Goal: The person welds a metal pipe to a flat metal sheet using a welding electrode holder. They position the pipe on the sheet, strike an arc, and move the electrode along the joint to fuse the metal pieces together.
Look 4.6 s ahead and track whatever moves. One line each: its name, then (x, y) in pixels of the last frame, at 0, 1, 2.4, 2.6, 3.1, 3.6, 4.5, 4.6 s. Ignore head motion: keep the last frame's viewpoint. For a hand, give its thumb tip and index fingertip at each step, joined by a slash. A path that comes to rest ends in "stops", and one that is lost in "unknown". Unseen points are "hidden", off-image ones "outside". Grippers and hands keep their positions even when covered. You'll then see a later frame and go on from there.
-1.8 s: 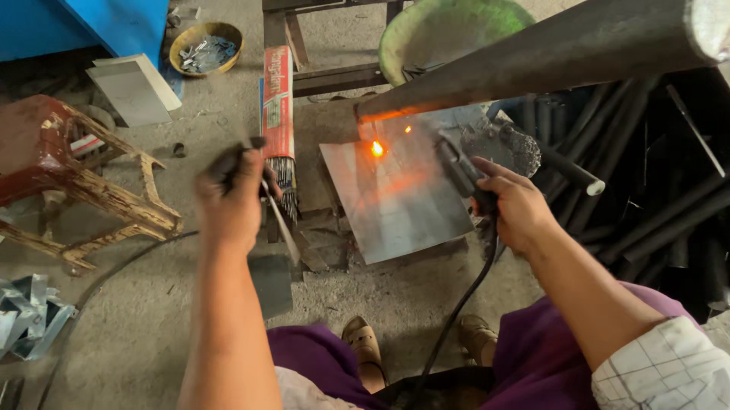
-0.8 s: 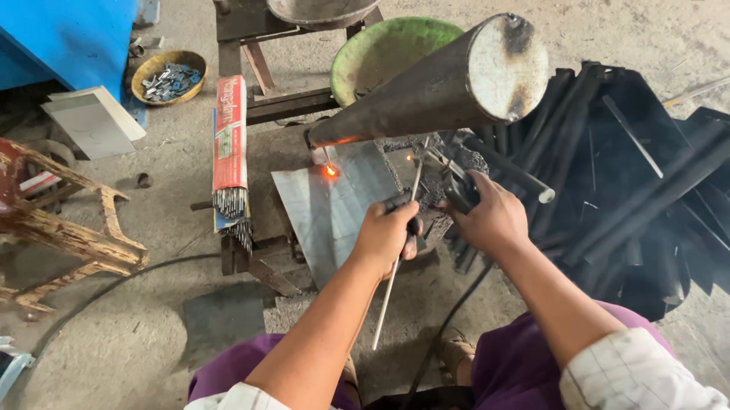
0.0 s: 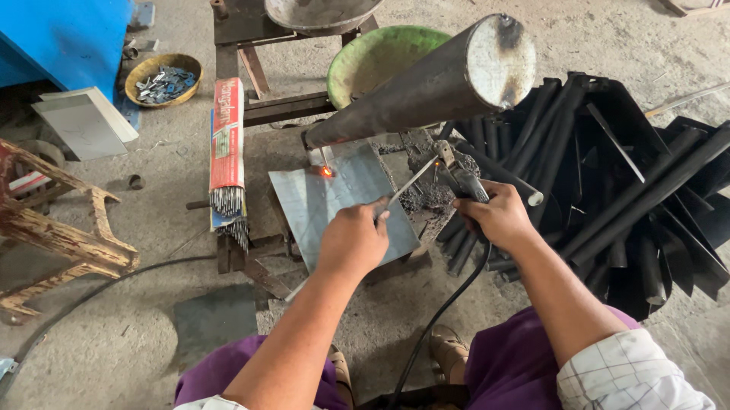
black welding electrode holder: (463, 180) (507, 164) (480, 165) (471, 176) (405, 267) (394, 269) (407, 270) (396, 272)
thin welding electrode rod: (371, 221) (424, 138) (406, 144) (395, 154) (339, 216) (330, 217) (342, 215) (334, 216)
left hand: (384, 215)/(390, 199) (290, 238)/(279, 240) (310, 238)/(303, 248) (316, 240)/(314, 250) (325, 244)/(325, 253) (335, 242)/(331, 254) (324, 237)/(317, 249) (322, 237)/(311, 246)
right hand: (456, 204)/(459, 203) (486, 191)/(516, 163) (460, 188)/(491, 151) (445, 204)/(471, 153) (415, 293)/(397, 243) (401, 291)/(388, 244) (413, 288)/(403, 243) (405, 293)/(391, 249)

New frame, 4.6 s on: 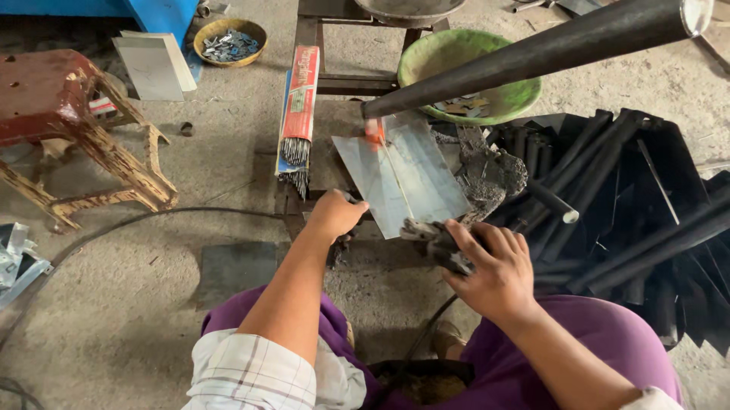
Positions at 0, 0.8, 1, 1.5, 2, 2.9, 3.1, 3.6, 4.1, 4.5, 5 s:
black welding electrode holder: (447, 246) (461, 240) (451, 244) (451, 246) (450, 242) (483, 216) (549, 154) (541, 139) stops
thin welding electrode rod: (398, 182) (412, 177) (405, 185) (405, 185) (405, 185) (464, 127) (477, 114) stops
left hand: (367, 207)/(353, 214) (347, 182)/(328, 189) (347, 177)/(333, 184) (345, 176)/(341, 179) (346, 174)/(340, 180) (374, 200)/(367, 208) (376, 210)/(373, 221) (342, 206)/(333, 221) (336, 190)/(322, 208) (322, 177)/(306, 191) (323, 176)/(300, 183)
right hand: (448, 269)/(450, 222) (455, 259)/(468, 214) (451, 269)/(454, 218) (452, 267)/(455, 218) (452, 265)/(454, 216) (469, 239)/(499, 188) (520, 167)/(551, 135) (518, 150)/(547, 126) (507, 156)/(544, 124) (509, 157)/(538, 130) (509, 156)/(536, 128)

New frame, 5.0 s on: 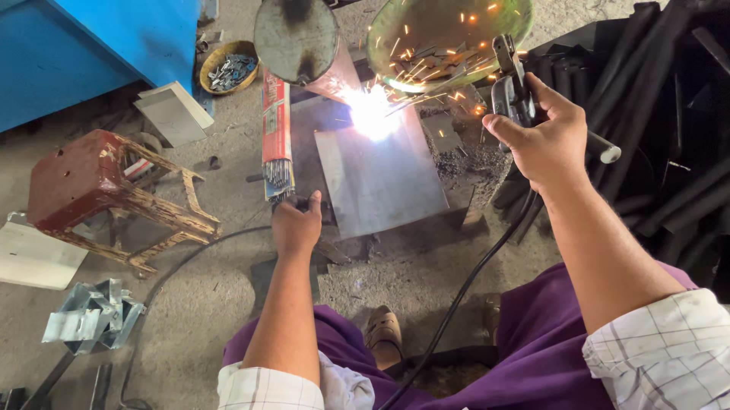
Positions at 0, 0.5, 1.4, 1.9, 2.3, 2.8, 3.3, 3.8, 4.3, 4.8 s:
black welding electrode holder: (513, 93) (511, 98) (503, 92) (499, 93) (496, 92) (498, 94) (493, 95) (562, 88) (709, 20) (438, 135)
thin welding electrode rod: (443, 87) (443, 89) (438, 84) (428, 91) (429, 89) (430, 90) (429, 90) (479, 16) (430, 59) (371, 111)
metal pipe with attached sheet blade: (333, 77) (333, 77) (333, 77) (333, 77) (333, 77) (333, 77) (333, 77) (322, 79) (322, 56) (244, 164)
left hand: (318, 192)/(301, 204) (322, 194)/(303, 209) (321, 190)/(310, 199) (321, 190)/(309, 200) (320, 190)/(311, 203) (320, 190)/(310, 200) (314, 186)/(306, 198) (351, 114)/(336, 59) outside (164, 158)/(161, 160)
right hand: (487, 122)/(513, 79) (487, 125)/(512, 85) (481, 121)/(493, 80) (478, 125)/(498, 77) (478, 125)/(498, 76) (479, 126)/(494, 77) (475, 127)/(496, 76) (557, 74)/(556, 74) (665, 41)/outside (420, 191)/(454, 104)

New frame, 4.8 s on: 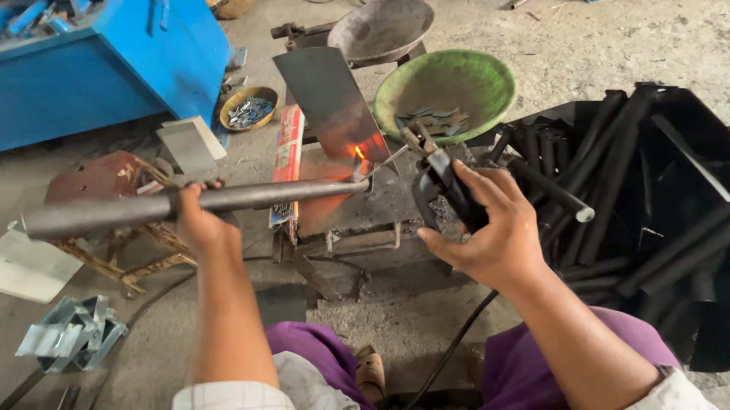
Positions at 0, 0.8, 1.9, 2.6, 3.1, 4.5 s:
black welding electrode holder: (445, 186) (418, 180) (420, 177) (425, 180) (427, 179) (441, 172)
thin welding electrode rod: (388, 161) (372, 149) (374, 146) (372, 155) (372, 146) (382, 129)
left hand: (193, 183)/(190, 184) (205, 204)/(208, 204) (209, 208)/(204, 205) (211, 215)/(211, 215) (216, 208)/(210, 209) (224, 203)/(212, 204)
right hand: (426, 233)/(460, 161) (408, 222)/(431, 156) (407, 220)/(431, 151) (412, 223)/(437, 157) (415, 220)/(441, 154) (419, 218)/(455, 150)

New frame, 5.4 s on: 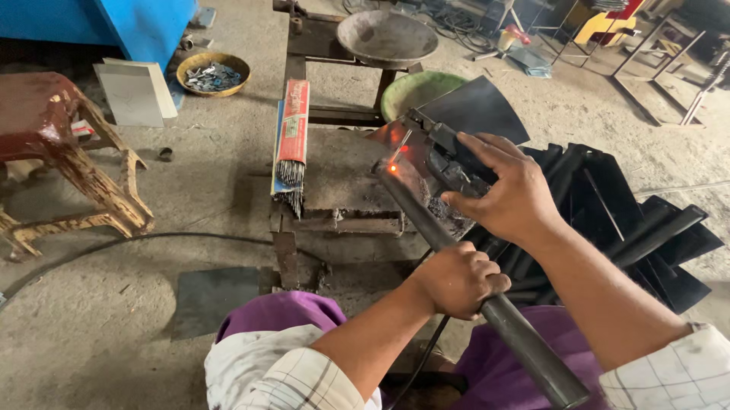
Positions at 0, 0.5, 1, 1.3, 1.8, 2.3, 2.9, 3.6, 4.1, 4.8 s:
black welding electrode holder: (454, 153) (449, 157) (446, 152) (445, 153) (448, 153) (448, 152) (446, 154) (454, 152) (531, 157) (499, 172)
thin welding electrode rod: (401, 145) (394, 148) (397, 140) (395, 140) (397, 139) (400, 137) (401, 143) (407, 140) (454, 128) (450, 150)
metal pipe with attached sheet blade: (433, 231) (430, 226) (433, 226) (431, 224) (435, 224) (435, 224) (435, 228) (436, 226) (414, 220) (343, 132)
left hand: (485, 306)/(494, 288) (483, 300)/(494, 279) (477, 305)/(500, 281) (483, 296)/(495, 280) (483, 303)/(493, 281) (480, 297)/(492, 279) (492, 284)/(498, 278) (479, 298)/(491, 281) (446, 269)/(451, 233) (379, 145)/(366, 129)
right hand: (448, 203)/(461, 134) (445, 205)/(457, 136) (442, 196)/(455, 133) (441, 199)/(457, 131) (443, 200)/(441, 135) (445, 198)/(449, 133) (440, 197)/(456, 133) (449, 200)/(463, 135) (506, 194)/(543, 137) (481, 205)/(508, 159)

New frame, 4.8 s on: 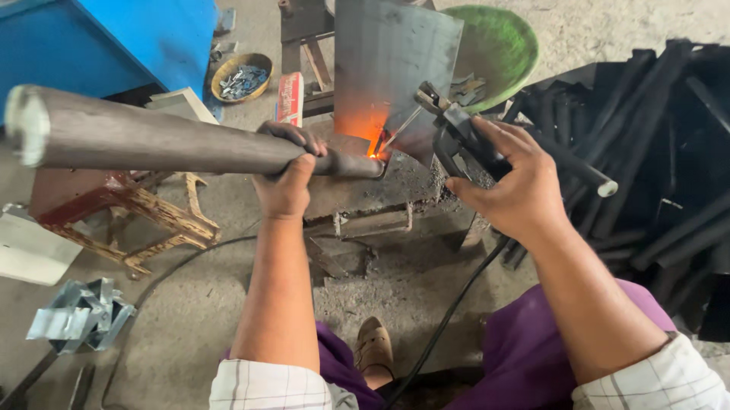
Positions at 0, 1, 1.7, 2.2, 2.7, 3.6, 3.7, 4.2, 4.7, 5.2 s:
black welding electrode holder: (468, 139) (465, 136) (465, 138) (460, 145) (451, 149) (449, 154) (449, 153) (437, 166) (435, 178) (415, 232)
thin welding electrode rod: (399, 130) (410, 122) (410, 124) (401, 131) (393, 134) (391, 136) (391, 136) (384, 143) (384, 145) (369, 176)
metal pipe with attached sheet blade: (268, 155) (254, 156) (249, 153) (250, 149) (236, 148) (240, 144) (237, 143) (231, 139) (235, 133) (239, 169)
left hand: (313, 153)/(294, 140) (277, 163)/(265, 143) (278, 162)/(268, 140) (283, 151)/(270, 134) (280, 147)/(265, 134) (275, 140)/(252, 121) (273, 140)/(251, 123) (266, 130)/(242, 120) (260, 117)/(242, 112) (254, 159)/(239, 155)
right hand: (453, 185)/(478, 118) (456, 182)/(481, 120) (457, 185)/(478, 124) (451, 185)/(463, 128) (446, 189)/(462, 133) (441, 191)/(458, 133) (444, 193)/(457, 136) (432, 209)/(447, 143) (424, 218)/(446, 153) (421, 257)/(409, 210)

